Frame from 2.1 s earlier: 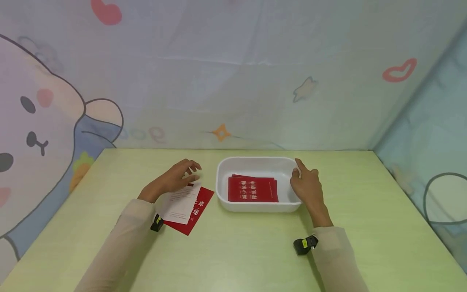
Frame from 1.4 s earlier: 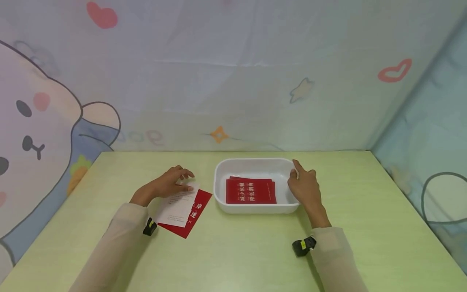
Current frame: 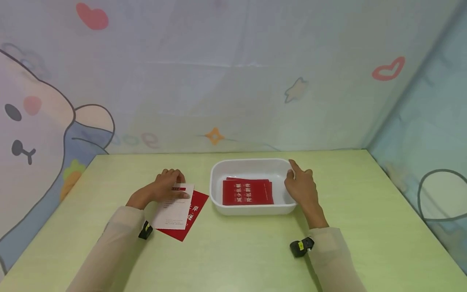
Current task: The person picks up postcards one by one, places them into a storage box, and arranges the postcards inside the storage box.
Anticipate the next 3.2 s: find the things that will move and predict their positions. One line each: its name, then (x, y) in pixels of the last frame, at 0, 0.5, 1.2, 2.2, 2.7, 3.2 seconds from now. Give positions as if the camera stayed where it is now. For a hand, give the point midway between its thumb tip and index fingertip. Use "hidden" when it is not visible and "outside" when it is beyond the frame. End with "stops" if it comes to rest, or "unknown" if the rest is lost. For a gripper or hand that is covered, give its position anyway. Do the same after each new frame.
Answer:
white postcard with red stripe: (173, 207) (173, 205) (172, 205) (185, 204) (189, 203) (189, 202)
left hand: (196, 186) (195, 184) (191, 179) (194, 175) (197, 173) (199, 173)

